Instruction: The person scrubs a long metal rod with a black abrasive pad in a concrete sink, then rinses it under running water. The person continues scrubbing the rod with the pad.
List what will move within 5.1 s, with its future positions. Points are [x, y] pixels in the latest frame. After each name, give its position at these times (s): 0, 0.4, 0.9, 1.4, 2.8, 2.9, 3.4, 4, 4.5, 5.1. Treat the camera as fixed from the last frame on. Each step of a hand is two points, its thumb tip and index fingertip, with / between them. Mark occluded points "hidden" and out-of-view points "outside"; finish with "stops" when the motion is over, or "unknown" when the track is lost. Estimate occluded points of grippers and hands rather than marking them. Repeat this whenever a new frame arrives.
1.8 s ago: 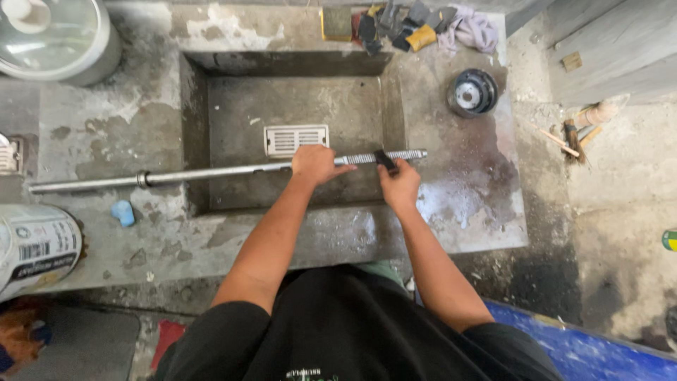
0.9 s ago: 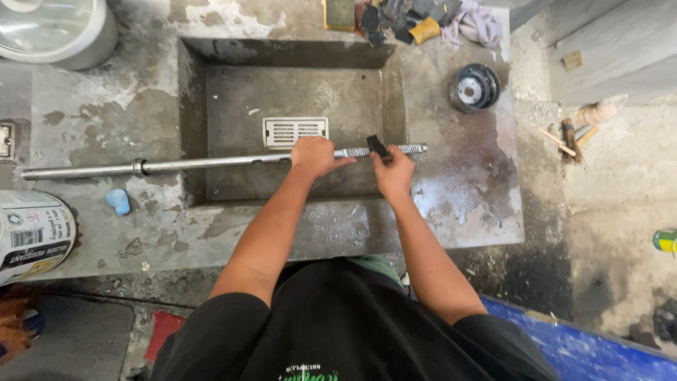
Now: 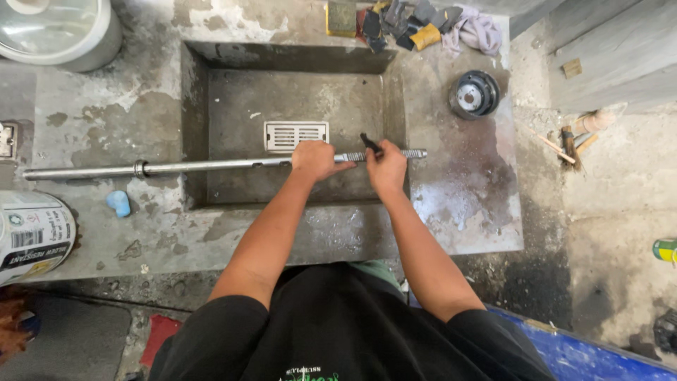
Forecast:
black abrasive pad: [371, 144] [371, 146] [374, 155] [375, 153] [371, 145] [372, 148] [374, 155] [373, 148] [389, 153] [377, 149]

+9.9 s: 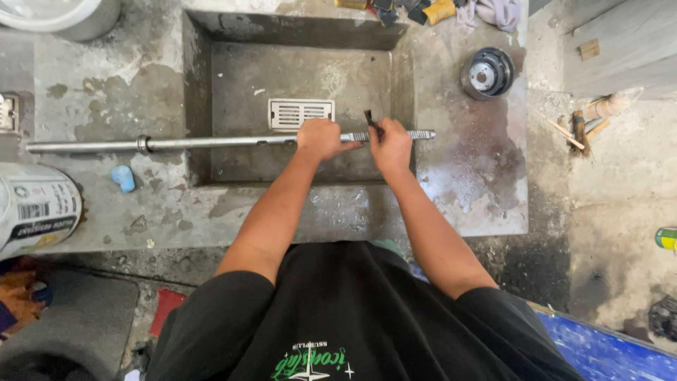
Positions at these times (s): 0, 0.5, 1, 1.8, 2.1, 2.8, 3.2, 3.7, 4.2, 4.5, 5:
black abrasive pad: [373, 123] [375, 133] [376, 136] [374, 136] [374, 131] [372, 128] [373, 133] [373, 137] [374, 127] stops

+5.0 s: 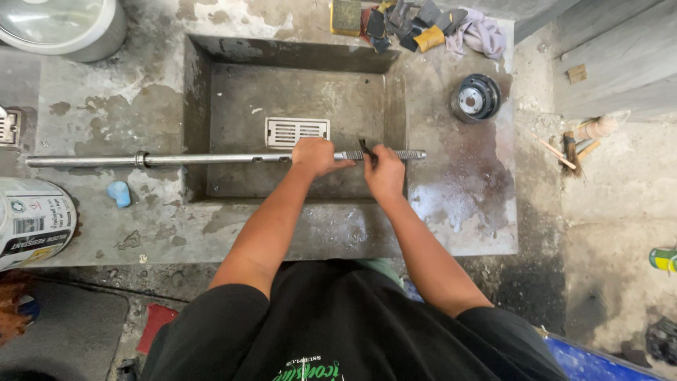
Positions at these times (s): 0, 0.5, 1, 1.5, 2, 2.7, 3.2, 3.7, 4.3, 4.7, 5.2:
long metal rod: [226, 158] [229, 157] [235, 157] [246, 157] [245, 155] [244, 157] [247, 158] [246, 159] [244, 158] [242, 158] [238, 157]
black abrasive pad: [367, 150] [363, 140] [363, 147] [351, 149] [346, 143] [354, 146] [363, 149] [363, 148] [368, 152] [363, 153] [362, 149]
left hand: [354, 167]/[323, 159] [353, 167]/[322, 159] [351, 168]/[318, 159] [343, 167]/[314, 159] [336, 166]/[302, 156] [326, 162]/[313, 155] [332, 163]/[321, 155] stops
right hand: [367, 155]/[374, 154] [363, 148]/[369, 147] [362, 152]/[367, 150] [351, 156]/[358, 154] [348, 152]/[354, 150] [354, 151]/[360, 148] [360, 153]/[370, 153] stops

